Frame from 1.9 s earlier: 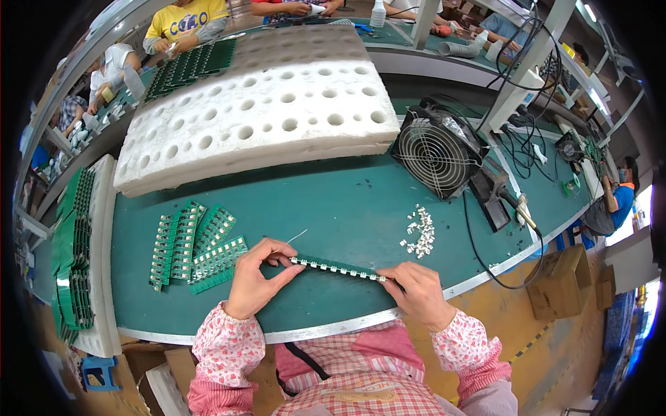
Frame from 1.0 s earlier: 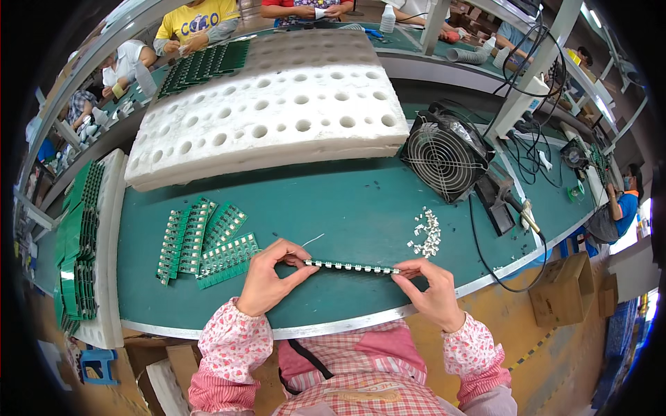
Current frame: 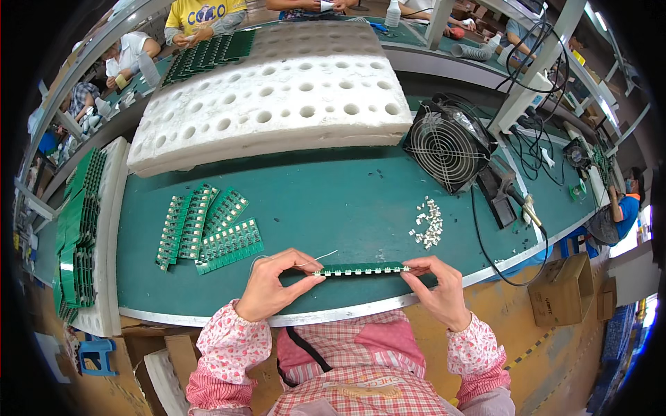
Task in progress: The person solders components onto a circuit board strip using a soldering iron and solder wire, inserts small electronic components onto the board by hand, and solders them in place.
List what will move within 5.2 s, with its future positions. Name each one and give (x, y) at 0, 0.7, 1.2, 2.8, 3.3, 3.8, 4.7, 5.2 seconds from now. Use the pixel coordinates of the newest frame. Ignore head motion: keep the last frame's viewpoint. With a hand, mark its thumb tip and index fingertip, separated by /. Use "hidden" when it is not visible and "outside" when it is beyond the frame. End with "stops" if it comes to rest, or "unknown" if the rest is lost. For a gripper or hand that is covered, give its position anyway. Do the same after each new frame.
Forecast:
green circuit board strip: (361, 269) (364, 280) stops
soldering iron: (526, 206) (526, 206) (526, 206) (475, 297) (471, 295) (470, 296) (472, 298) (462, 302)
thin solder wire: (311, 261) (320, 290) (328, 315) (377, 312) stops
left hand: (317, 279)/(314, 271) (322, 303)/(320, 292) (328, 319)/(327, 307) (389, 316)/(380, 318) (390, 315)/(382, 317) unknown
right hand: (407, 276)/(410, 265) (411, 292)/(413, 280) (409, 301)/(409, 290) (464, 302)/(472, 299) (456, 299)/(462, 299) (456, 301)/(463, 300) (463, 303)/(469, 300) (450, 307)/(456, 304)

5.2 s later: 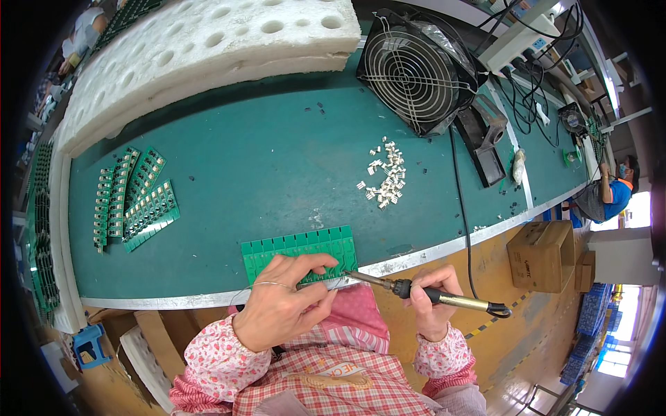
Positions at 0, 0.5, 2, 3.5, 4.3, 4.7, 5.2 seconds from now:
soldering iron: (425, 293) (422, 297) (412, 304) (401, 306) (393, 307) stops
thin solder wire: (310, 289) (309, 288) (292, 294) (298, 291) (285, 293) stops
left hand: (329, 296)/(316, 300) (328, 294)/(315, 301) (312, 300)/(303, 304) (315, 298)/(307, 300) (302, 299)/(293, 302) stops
right hand: (412, 288)/(421, 283) (409, 291)/(421, 285) (395, 298)/(411, 294) (388, 299)/(403, 293) (383, 301)/(397, 293) stops

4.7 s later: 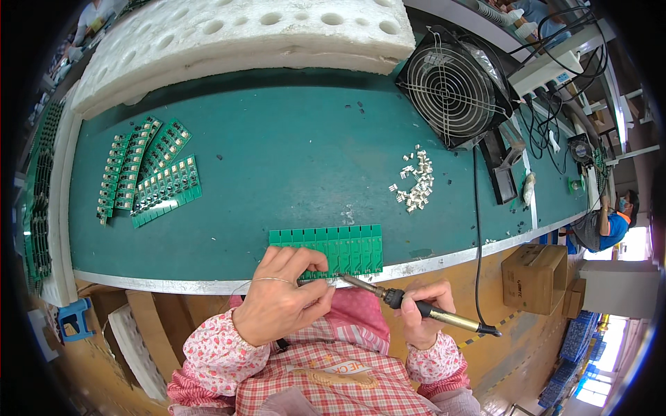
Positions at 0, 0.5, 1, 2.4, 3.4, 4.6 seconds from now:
soldering iron: (415, 305) (415, 306) (411, 307) (406, 314) (377, 269) (416, 296)
thin solder wire: (306, 285) (306, 286) (296, 288) (353, 264) (260, 282) (270, 277)
left hand: (324, 292)/(317, 294) (323, 291)/(316, 293) (316, 294)/(307, 295) (375, 274)/(387, 271) (302, 293)/(285, 293) (277, 282)/(267, 290)
right hand: (398, 301)/(410, 294) (398, 301)/(411, 296) (393, 303)/(405, 297) (379, 308)/(388, 299) (364, 282)/(353, 280) (401, 292)/(410, 270)

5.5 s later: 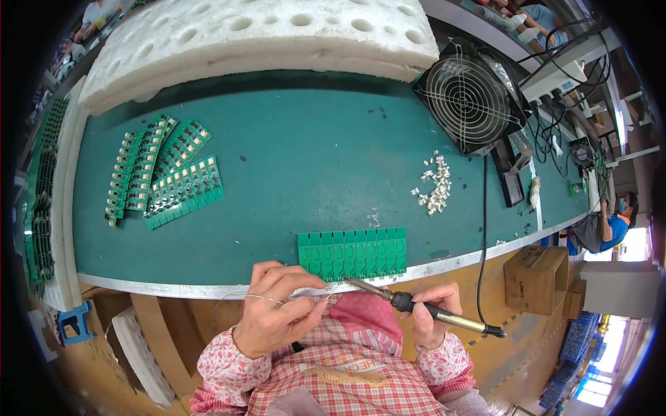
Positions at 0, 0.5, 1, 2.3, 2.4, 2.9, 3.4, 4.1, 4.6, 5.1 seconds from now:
soldering iron: (423, 308) (421, 307) (421, 309) (412, 309) (408, 310) (404, 310) (407, 312) (397, 311) stops
thin solder wire: (291, 301) (292, 299) (284, 298) (278, 297) (278, 298) (281, 295) (281, 295) (275, 292) stops
left hand: (316, 303)/(302, 312) (320, 301)/(304, 309) (311, 301)/(297, 309) (305, 303)/(294, 308) (304, 302)/(293, 307) (306, 300)/(293, 307) (307, 299)/(292, 307) (299, 299)/(289, 307) unknown
right hand: (409, 306)/(419, 295) (408, 305)/(416, 296) (408, 306)/(419, 294) (400, 307)/(409, 295) (396, 308)/(406, 296) (390, 309)/(401, 298) (394, 309)/(403, 298) (382, 308)/(392, 296) (378, 308)/(389, 297) (386, 307)/(396, 296)

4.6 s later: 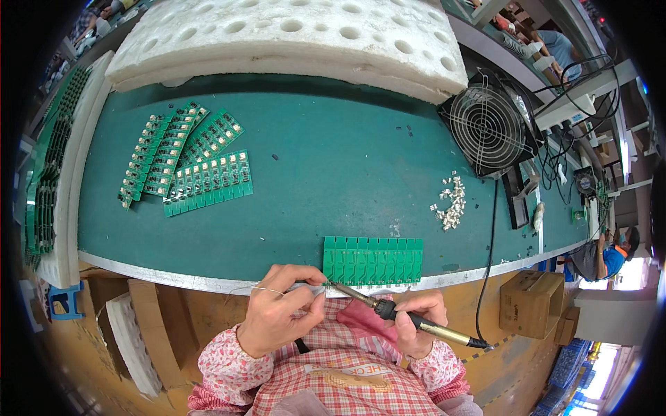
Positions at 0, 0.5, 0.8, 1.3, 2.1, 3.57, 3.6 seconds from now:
green circuit board strip: (373, 260) (373, 260) (373, 261) (373, 253) (364, 238) (360, 222) (360, 222)
soldering iron: (406, 316) (411, 317) (453, 279) (436, 259) (435, 251) (400, 268) (406, 259)
thin solder wire: (292, 291) (292, 291) (302, 272) (312, 240) (300, 220) (286, 185) (288, 187)
right hand: (392, 313)/(403, 304) (400, 313)/(410, 303) (437, 278)/(442, 266) (421, 262)/(429, 244) (413, 251)/(430, 235) (363, 272)/(378, 259) (370, 263)/(391, 244)

